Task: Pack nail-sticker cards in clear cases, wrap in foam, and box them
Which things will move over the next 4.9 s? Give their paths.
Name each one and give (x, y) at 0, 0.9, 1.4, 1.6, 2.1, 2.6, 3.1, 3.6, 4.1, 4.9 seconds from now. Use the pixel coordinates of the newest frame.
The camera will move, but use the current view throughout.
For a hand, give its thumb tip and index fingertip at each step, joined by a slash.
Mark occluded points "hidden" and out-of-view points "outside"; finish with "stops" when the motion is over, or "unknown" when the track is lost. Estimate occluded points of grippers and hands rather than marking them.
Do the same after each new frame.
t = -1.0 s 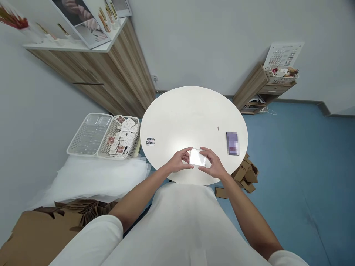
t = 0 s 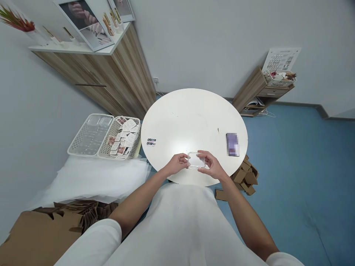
clear hinged plastic case: (196, 160) (195, 153) (193, 158) (193, 159) (192, 158) (193, 156) (193, 153) stops
left hand: (191, 165)/(191, 158) (190, 163)/(188, 158) (189, 165)/(188, 160) (189, 166)/(188, 161) (190, 168)/(188, 164) (191, 169)/(189, 163) (191, 167)/(188, 161) (177, 167)/(176, 162) (147, 150)/(146, 142) (149, 148)/(150, 139)
right hand: (200, 171)/(199, 157) (206, 157)/(203, 153) (198, 167)/(199, 160) (197, 168)/(199, 161) (195, 168)/(198, 161) (197, 166)/(197, 161) (198, 165)/(199, 159) (194, 165)/(194, 157) (163, 155)/(163, 147) (156, 149)/(158, 140)

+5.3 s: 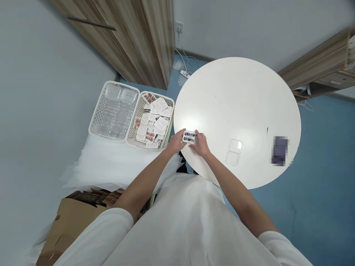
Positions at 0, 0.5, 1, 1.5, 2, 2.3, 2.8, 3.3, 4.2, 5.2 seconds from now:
clear hinged plastic case: (234, 152) (234, 152) (234, 152) (234, 152) (234, 152) (234, 152) (237, 155) (245, 160) (250, 168) (253, 172)
card of dark nail stickers: (189, 137) (219, 157) (236, 165) (233, 159) (233, 159) (232, 158) (236, 161) (244, 167) (249, 175) (254, 173)
left hand: (186, 143)/(186, 130) (213, 162)/(214, 147) (229, 171)/(232, 157) (225, 163)/(229, 152) (226, 164)/(230, 152) (226, 164)/(226, 151) (228, 164)/(226, 156) (236, 165)/(231, 161) (243, 173)/(238, 167) (245, 170)/(241, 166)
right hand: (190, 145)/(195, 130) (219, 163)/(224, 149) (236, 172)/(238, 158) (233, 166)/(235, 153) (233, 165)/(235, 153) (233, 166)/(236, 152) (239, 169)/(240, 156) (250, 173)/(250, 161) (259, 163)/(251, 157) (265, 177)/(259, 169)

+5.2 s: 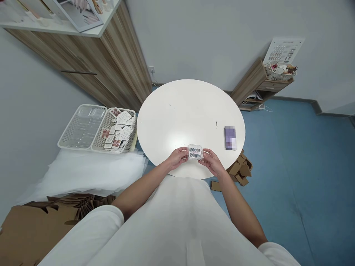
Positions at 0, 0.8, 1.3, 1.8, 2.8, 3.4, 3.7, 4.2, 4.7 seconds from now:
clear hinged plastic case: (195, 152) (202, 154) (200, 155) (177, 152) (146, 133) (149, 133) stops
card of dark nail stickers: (195, 152) (202, 154) (200, 155) (177, 152) (146, 133) (149, 133) stops
left hand: (189, 152)/(189, 151) (197, 158)/(197, 160) (195, 160)/(195, 159) (177, 159)/(170, 151) (145, 138)/(143, 135) (147, 138)/(146, 133) (147, 138)/(147, 134) (146, 141)/(144, 137) (148, 166)/(147, 161)
right hand: (205, 154)/(204, 150) (206, 156)/(207, 153) (205, 158)/(207, 153) (183, 155)/(184, 150) (146, 138)/(150, 133) (150, 138)/(155, 133) (151, 139)/(156, 132) (156, 142)/(163, 134) (165, 157)/(166, 151)

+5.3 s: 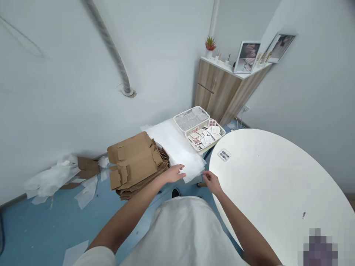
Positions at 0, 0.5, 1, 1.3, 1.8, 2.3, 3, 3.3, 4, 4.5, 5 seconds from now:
white foam wrapping sheet: hidden hidden (176, 152) (174, 152) (173, 151) (176, 151) (189, 147) (213, 163) (239, 198) (242, 195) (241, 194)
left hand: (187, 175)/(185, 168) (177, 153)/(175, 148) (175, 134)/(172, 138) (172, 136)/(171, 145) (173, 139)/(174, 142) (178, 146)/(179, 144) (184, 153)/(175, 146) (202, 164)/(201, 158) (234, 190)/(235, 187) (239, 187)/(239, 182) (243, 201)/(246, 189)
right hand: (204, 176)/(202, 174) (185, 162)/(185, 157) (176, 146)/(175, 141) (175, 144)/(174, 140) (172, 143)/(172, 139) (172, 140)/(174, 142) (193, 142)/(193, 145) (230, 171)/(226, 169) (273, 219)/(268, 216) (266, 213)/(278, 210) (254, 215)/(264, 209)

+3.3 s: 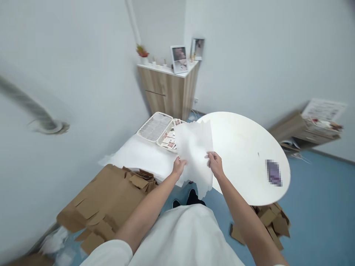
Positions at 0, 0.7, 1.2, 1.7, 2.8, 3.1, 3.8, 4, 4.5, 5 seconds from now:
clear hinged plastic case: (199, 144) (199, 144) (199, 144) (199, 144) (201, 141) (206, 144) (242, 164) (243, 165) stops
card of dark nail stickers: (199, 144) (199, 144) (199, 144) (199, 144) (201, 141) (206, 144) (242, 164) (243, 165) stops
white foam wrapping sheet: (195, 155) (224, 171) (224, 167) stops
left hand: (187, 162)/(183, 157) (219, 167)/(218, 164) (221, 162)/(219, 158) (228, 170)/(225, 160) unknown
right hand: (210, 154)/(207, 154) (248, 169)/(245, 169) (243, 168)/(247, 161) (238, 175)/(241, 166) (207, 148)/(205, 146) (209, 151)/(208, 148) (242, 177)/(239, 170) (241, 178)/(238, 170) (240, 180)/(239, 171) (237, 180)/(235, 182)

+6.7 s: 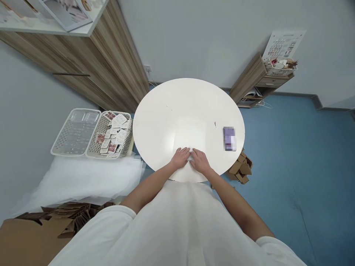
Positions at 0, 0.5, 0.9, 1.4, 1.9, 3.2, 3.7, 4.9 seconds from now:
white foam wrapping sheet: (189, 141) (188, 144) (188, 146) (187, 148) (188, 148) (185, 151) (183, 151) (186, 149)
left hand: (187, 162)/(192, 155) (189, 162)/(190, 160) (183, 157)/(185, 154) (178, 153)/(176, 156) (187, 163)/(191, 152) (179, 155)/(177, 159) (174, 151)/(172, 148) (188, 166)/(192, 155)
right hand: (192, 161)/(190, 154) (194, 163)/(191, 158) (194, 161)/(194, 158) (194, 156)/(195, 153) (194, 155)/(196, 153) (191, 156)/(191, 153) (191, 151)/(192, 145) (198, 150)/(199, 151)

